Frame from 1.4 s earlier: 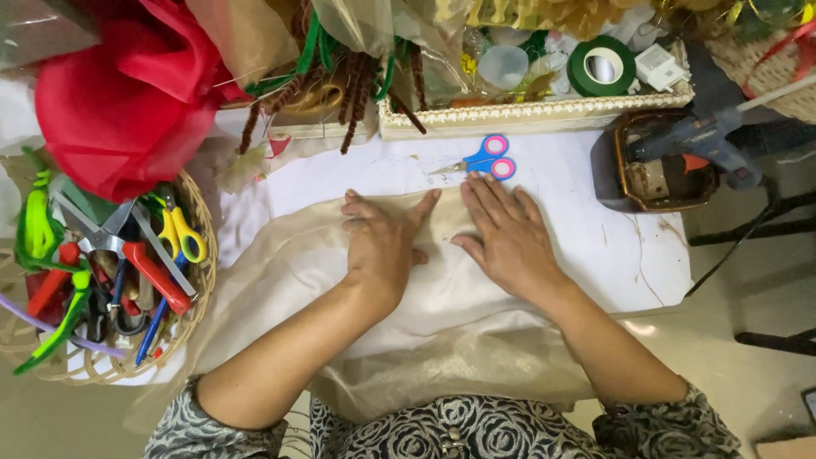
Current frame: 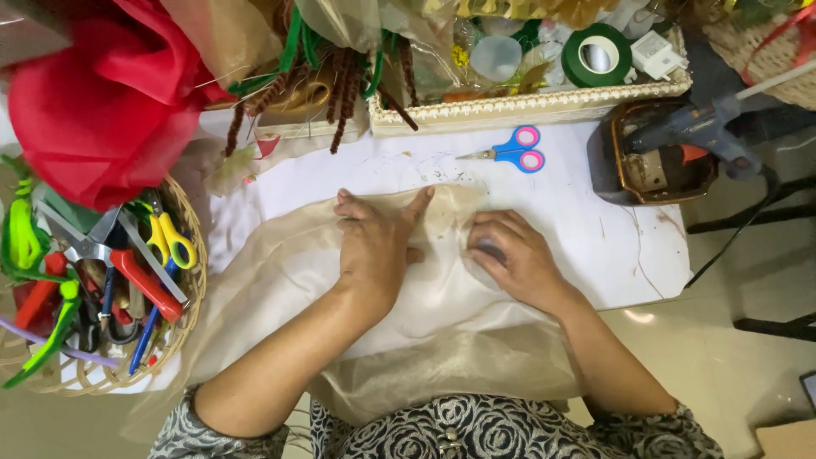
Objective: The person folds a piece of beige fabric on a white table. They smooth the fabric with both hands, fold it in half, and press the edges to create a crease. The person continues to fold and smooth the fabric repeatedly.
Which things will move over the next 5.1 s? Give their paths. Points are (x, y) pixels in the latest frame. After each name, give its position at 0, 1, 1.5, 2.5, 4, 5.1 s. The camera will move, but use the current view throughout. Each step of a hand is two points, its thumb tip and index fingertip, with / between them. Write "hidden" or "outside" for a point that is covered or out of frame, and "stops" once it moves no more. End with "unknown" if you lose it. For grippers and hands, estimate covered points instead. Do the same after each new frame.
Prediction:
left hand: (420, 260)/(425, 186) (421, 259)/(426, 184) (416, 260)/(421, 185) (377, 258)/(371, 188) (446, 267)/(458, 208) (448, 263)/(457, 200)
right hand: (472, 248)/(471, 241) (476, 254)/(483, 206) (490, 257)/(489, 211) (480, 259)/(468, 219) (498, 258)/(492, 201) (500, 251)/(494, 208)

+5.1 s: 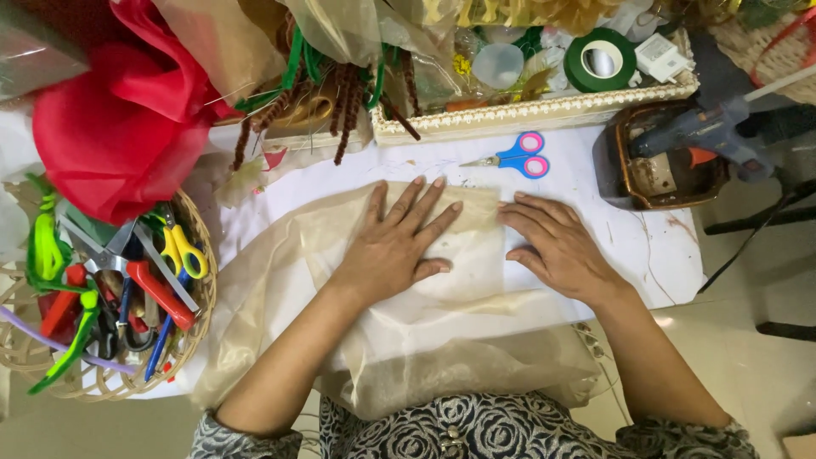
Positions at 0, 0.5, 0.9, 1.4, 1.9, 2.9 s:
right hand: (504, 257)/(497, 214) (508, 254)/(502, 209) (507, 253)/(500, 204) (495, 243)/(498, 184) (465, 253)/(477, 190) (477, 238)/(497, 183)

